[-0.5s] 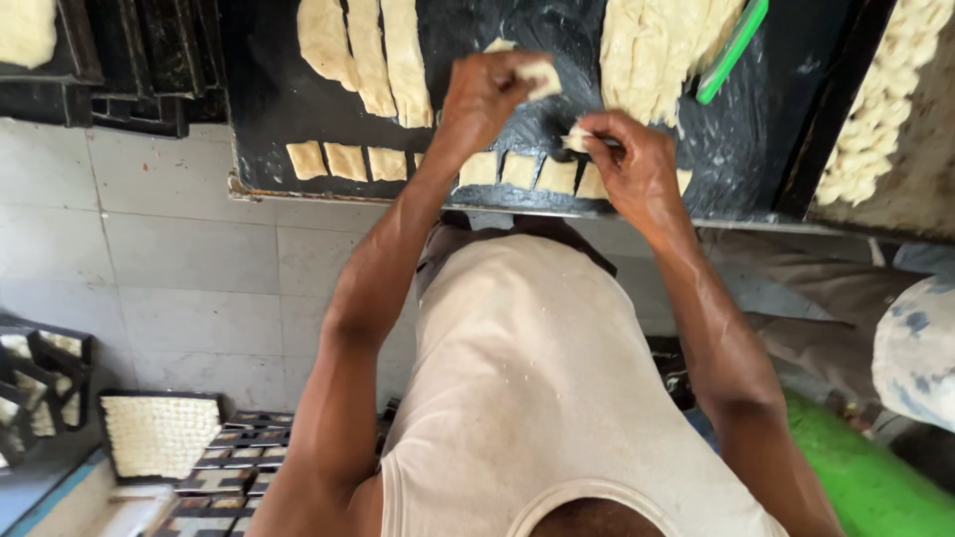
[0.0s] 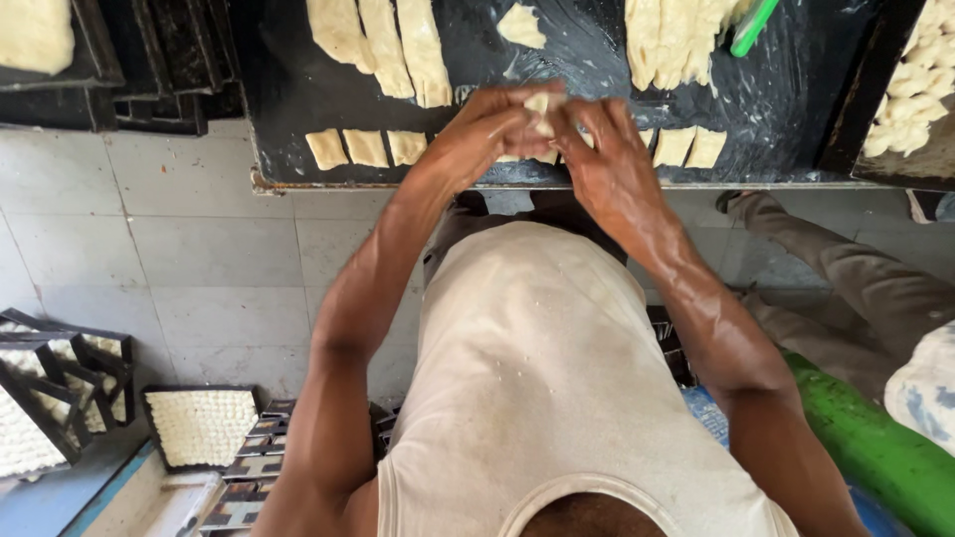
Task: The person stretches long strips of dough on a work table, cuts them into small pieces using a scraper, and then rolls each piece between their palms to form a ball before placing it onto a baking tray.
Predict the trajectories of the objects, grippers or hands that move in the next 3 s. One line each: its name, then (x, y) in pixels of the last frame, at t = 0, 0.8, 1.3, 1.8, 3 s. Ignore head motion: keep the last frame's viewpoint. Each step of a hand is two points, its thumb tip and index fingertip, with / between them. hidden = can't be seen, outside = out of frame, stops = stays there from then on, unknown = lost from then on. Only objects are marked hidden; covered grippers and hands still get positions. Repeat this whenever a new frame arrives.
dough piece: (542, 110) (767, 110) hidden hidden hidden
cut dough piece: (603, 164) (603, 164) (603, 164) (631, 142) (551, 115)
left hand: (540, 119)/(560, 91) (757, 105)/(778, 85) (690, 42)/(716, 6) (667, 159)/(675, 143) (550, 105)/(557, 73)
right hand: (558, 147)/(553, 122) (752, 140)/(773, 116) unknown

